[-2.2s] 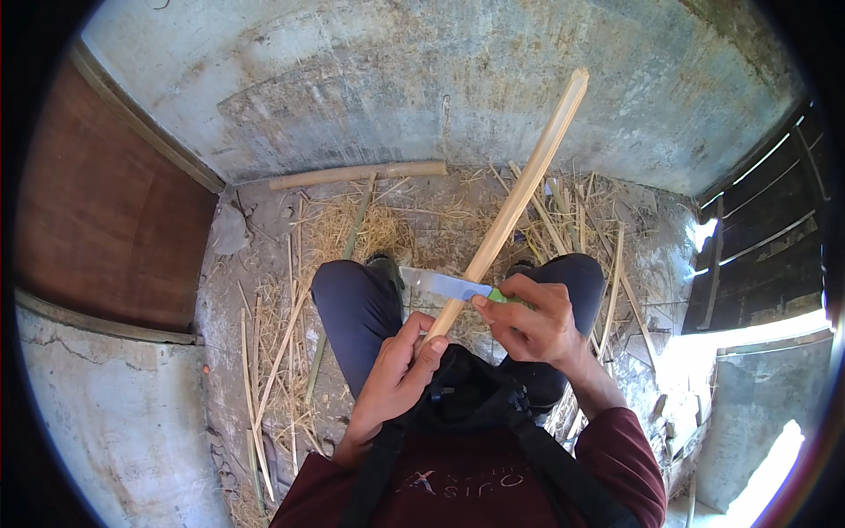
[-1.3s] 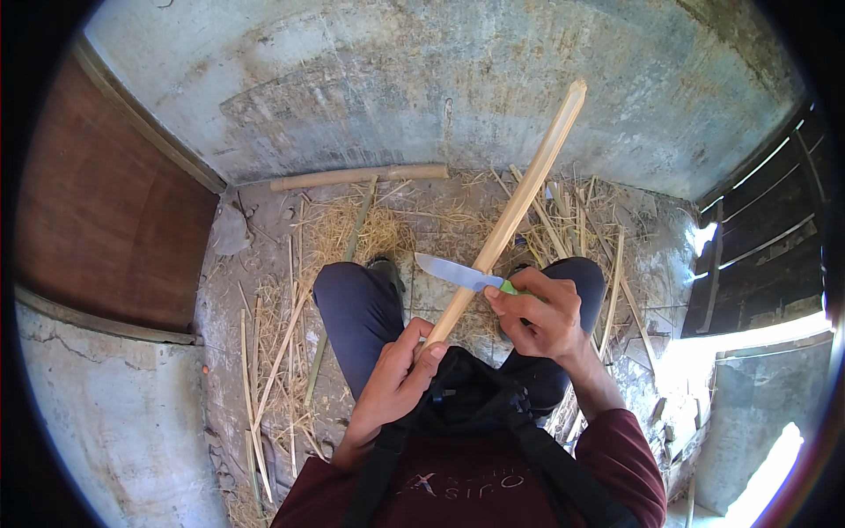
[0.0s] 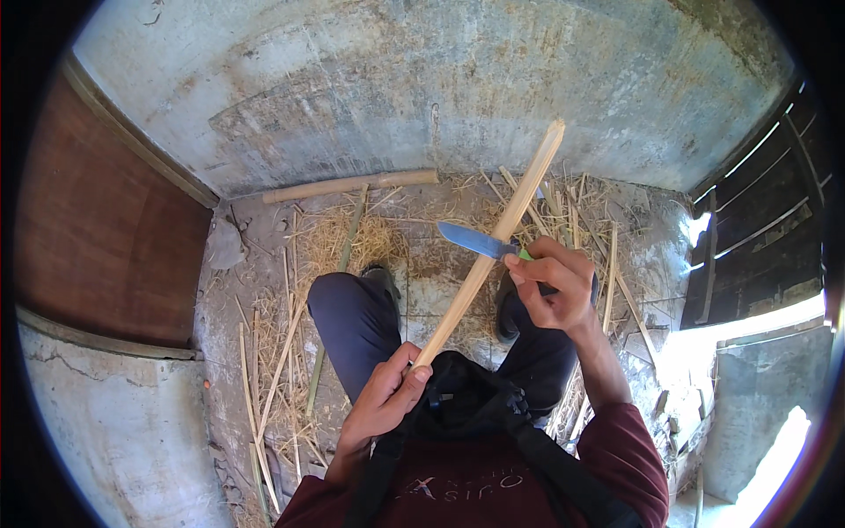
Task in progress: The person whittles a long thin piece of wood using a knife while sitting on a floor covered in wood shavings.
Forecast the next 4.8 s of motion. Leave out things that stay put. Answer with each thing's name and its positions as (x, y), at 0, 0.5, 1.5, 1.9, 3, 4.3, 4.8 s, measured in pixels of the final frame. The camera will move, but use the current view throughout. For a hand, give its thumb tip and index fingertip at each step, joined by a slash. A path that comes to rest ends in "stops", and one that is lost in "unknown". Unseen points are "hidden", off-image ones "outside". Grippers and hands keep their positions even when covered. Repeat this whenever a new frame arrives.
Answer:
long pale wooden strip: (478, 272) (473, 274) (463, 276) (461, 277) (448, 275) (473, 242) (467, 242)
knife with green handle: (492, 246) (494, 238) (508, 214) (506, 202) (498, 168) (441, 298) (435, 306)
left hand: (426, 367)/(421, 377) (423, 365)/(414, 376) (420, 363)/(413, 374) (417, 364)/(411, 374) (404, 363)/(401, 376) (429, 314)/(436, 317) (429, 318)/(433, 326)
right hand: (517, 275)/(506, 264) (519, 268)/(508, 258) (530, 232)/(528, 232) (535, 221)/(530, 214) (537, 188)/(528, 184) (473, 320)/(453, 309) (466, 329)/(445, 318)

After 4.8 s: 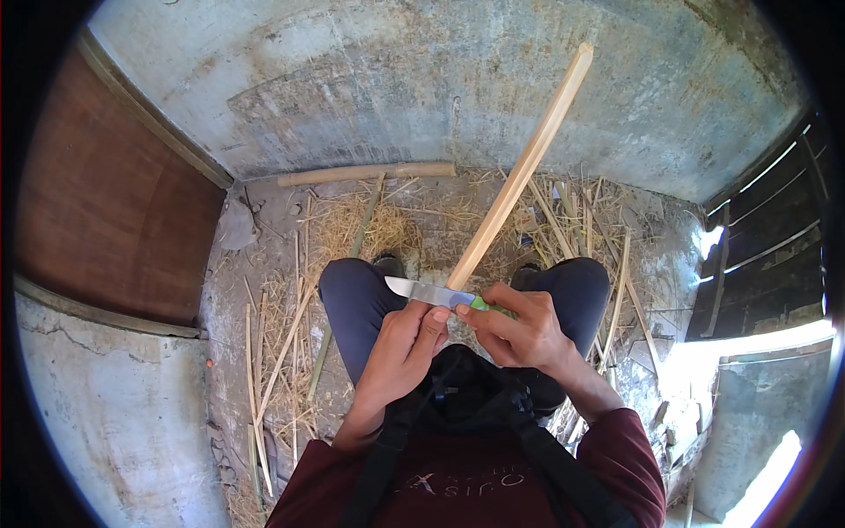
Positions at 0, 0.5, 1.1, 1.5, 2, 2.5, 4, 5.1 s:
long pale wooden strip: (485, 235) (492, 236) (498, 237) (498, 238) (502, 242) (507, 242) (480, 246) (465, 253)
knife with green handle: (449, 297) (452, 297) (456, 294) (457, 302) (458, 301) (460, 298) (495, 240) (501, 220)
left hand: (442, 309)/(445, 318) (446, 309)/(447, 323) (450, 304)/(447, 319) (449, 313)/(447, 334) (455, 311)/(448, 327) (456, 304)/(446, 328) (431, 323)/(420, 355) (424, 326)/(421, 342)
right hand: (478, 322)/(459, 310) (486, 321)/(464, 310) (489, 317)/(469, 307) (486, 330)/(467, 314) (488, 330)/(468, 315) (492, 321)/(472, 311) (529, 273)/(510, 258) (540, 235)/(524, 222)

